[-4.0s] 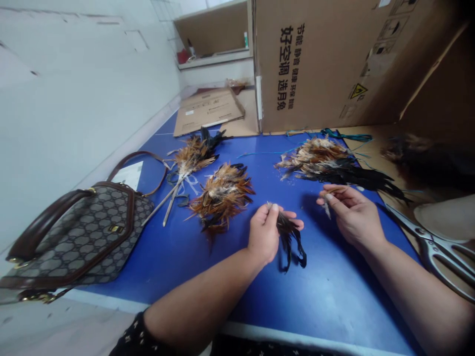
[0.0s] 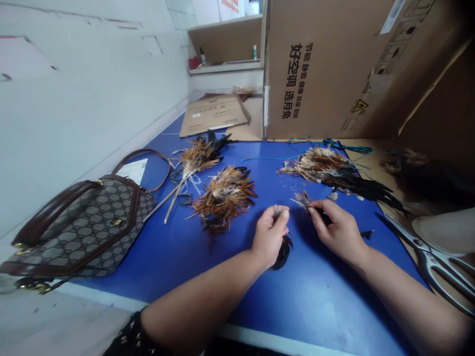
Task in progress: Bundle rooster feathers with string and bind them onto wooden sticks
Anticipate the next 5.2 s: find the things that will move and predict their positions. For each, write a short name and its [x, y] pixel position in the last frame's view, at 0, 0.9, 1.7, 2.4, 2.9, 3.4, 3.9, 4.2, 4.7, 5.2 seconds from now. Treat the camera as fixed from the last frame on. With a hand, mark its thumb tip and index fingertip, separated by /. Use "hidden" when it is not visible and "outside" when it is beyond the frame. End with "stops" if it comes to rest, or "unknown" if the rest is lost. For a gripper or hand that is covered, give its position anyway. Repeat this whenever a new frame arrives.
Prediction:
bunch of black feathers: [282, 249] [274, 228] [295, 258] [292, 265] [294, 270] [295, 274] stops
thin black feather: [364, 234] hidden [376, 248] [376, 248] [376, 248] [376, 248] [376, 248] [376, 248] [363, 242] [352, 236]
left hand: [288, 209]/[288, 212] [255, 195]/[263, 207] [293, 215]/[294, 224] [300, 222]/[302, 235] [306, 227]/[302, 235] [306, 227]/[307, 232] [311, 234]/[307, 241] [314, 235]/[309, 240] [311, 231]/[310, 240] [312, 229]/[311, 236]
right hand: [311, 212]/[309, 209] [331, 203]/[327, 201] [300, 226]/[295, 215] [304, 226]/[297, 221] [304, 228]/[295, 220] [307, 232]/[293, 222] [306, 231]/[301, 229] [307, 225]/[306, 232] [366, 231]/[370, 229] [354, 240]/[351, 242]

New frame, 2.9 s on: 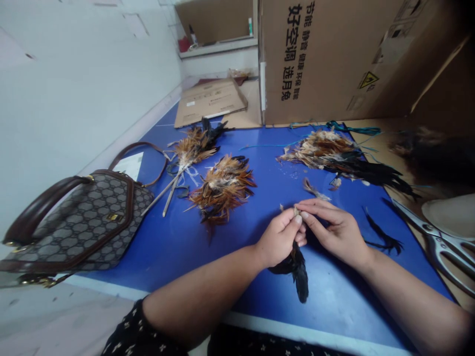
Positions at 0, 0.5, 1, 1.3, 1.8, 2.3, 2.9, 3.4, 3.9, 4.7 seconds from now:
bunch of black feathers: [295, 259] [296, 263] [299, 265] [295, 267] [293, 264] [296, 265] [297, 257] [283, 223] [270, 220] [285, 246]
thin black feather: [382, 235] [382, 235] [382, 235] [382, 235] [369, 229] [357, 223] [313, 235] hidden hidden hidden
left hand: [307, 216]/[303, 224] [307, 216]/[308, 221] [312, 223]/[309, 230] [316, 224]/[311, 229] [312, 220]/[311, 229] [313, 218]/[313, 225] [314, 222]/[317, 224] [277, 184]/[278, 191] [265, 176]/[266, 183] [295, 205]/[297, 211]
right hand: [305, 216]/[295, 209] [308, 221]/[293, 211] [307, 219]/[301, 218] [308, 214]/[307, 221] [372, 217]/[377, 215] [359, 227]/[355, 229] [313, 234]/[314, 241] [330, 234]/[328, 239] [292, 244]/[276, 224] unknown

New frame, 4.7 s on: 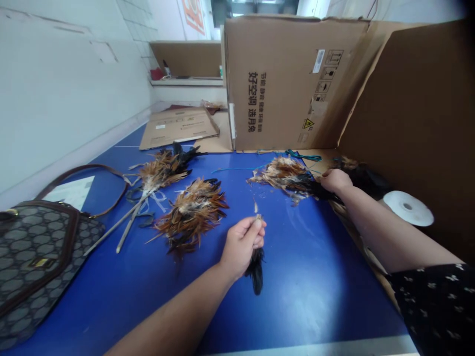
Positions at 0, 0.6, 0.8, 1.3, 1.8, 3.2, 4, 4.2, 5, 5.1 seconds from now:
bunch of black feathers: [255, 261] [256, 264] [254, 261] [253, 268] [249, 275] [250, 277] [247, 283] [251, 278] stops
piece of teal string: hidden hidden [304, 177] [271, 223] [282, 221] [306, 211] stops
left hand: [261, 221]/[264, 226] [264, 223]/[267, 229] [259, 219]/[264, 225] [268, 223]/[265, 230] [273, 229]/[270, 238] [274, 233]/[275, 240] [279, 241]/[279, 249] [277, 235]/[274, 243] [273, 229]/[268, 241] [272, 228]/[268, 237]

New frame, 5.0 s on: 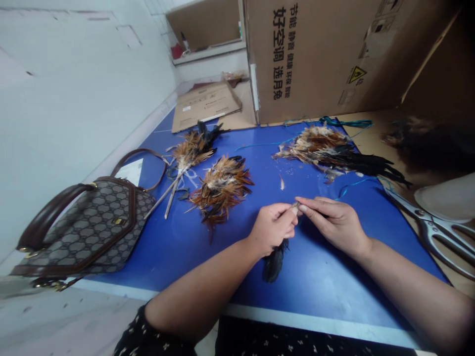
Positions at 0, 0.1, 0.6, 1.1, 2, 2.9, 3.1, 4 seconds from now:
bunch of black feathers: [276, 253] [276, 252] [276, 252] [278, 245] [293, 241] [301, 244] [297, 236] [283, 250]
piece of teal string: [344, 190] [344, 189] [345, 189] [345, 189] [358, 196] [313, 220] [320, 196] [299, 196]
left hand: [303, 207]/[297, 220] [302, 206]/[297, 216] [302, 205]/[296, 219] [292, 199]/[294, 206] [306, 230]/[308, 241] [307, 237]/[311, 248] [306, 225]/[314, 229] [292, 207]/[298, 209]
right hand: [303, 210]/[294, 201] [305, 209]/[295, 198] [307, 213]/[294, 198] [309, 209]/[302, 184] [317, 223]/[309, 219] [312, 215]/[316, 226] [308, 212]/[310, 221] [293, 225]/[309, 243]

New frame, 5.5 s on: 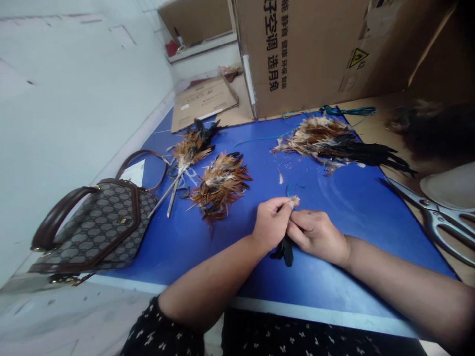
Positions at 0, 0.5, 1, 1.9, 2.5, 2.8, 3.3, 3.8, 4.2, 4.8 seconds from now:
bunch of black feathers: [285, 244] [297, 227] [276, 244] [270, 251] [264, 259] [265, 270] [269, 258] [270, 249] [276, 253] [276, 252]
piece of teal string: [290, 192] [307, 188] [299, 207] [311, 189] [311, 217] [308, 234] [309, 215] [293, 192] [293, 210] [284, 220]
left hand: [293, 203]/[298, 203] [309, 219]/[311, 227] [293, 195]/[295, 196] [307, 213]/[304, 214] [308, 225]/[301, 232] [319, 244]/[312, 250] [315, 221]/[308, 230] [306, 209]/[301, 215] [309, 214]/[304, 220] [295, 209]/[302, 206]
right hand: [290, 222]/[296, 235] [308, 207]/[314, 219] [301, 214]/[296, 209] [306, 197]/[306, 206] [315, 205]/[305, 197] [296, 212]/[285, 208] [324, 208]/[315, 204] [309, 223]/[309, 229] [308, 213]/[302, 210] [306, 206]/[306, 209]

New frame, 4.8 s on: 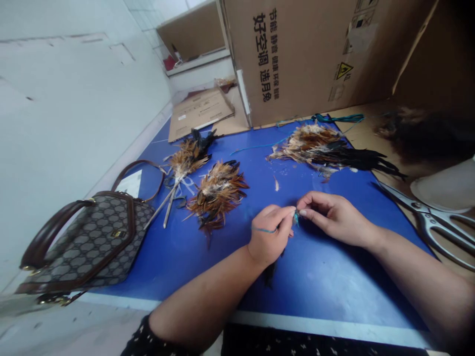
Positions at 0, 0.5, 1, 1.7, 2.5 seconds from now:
bunch of black feathers: [273, 260] [275, 255] [279, 253] [288, 243] [283, 212]
piece of teal string: [281, 226] [274, 235] [272, 223] [269, 215] [260, 207]
left hand: [290, 215]/[298, 212] [294, 219]/[301, 214] [295, 212]/[295, 217] [292, 210]/[291, 213] [291, 214]/[284, 215]
right hand: [301, 212]/[301, 214] [301, 217]/[298, 219] [303, 214]/[297, 215] [305, 214]/[309, 220] [306, 213]/[309, 219]

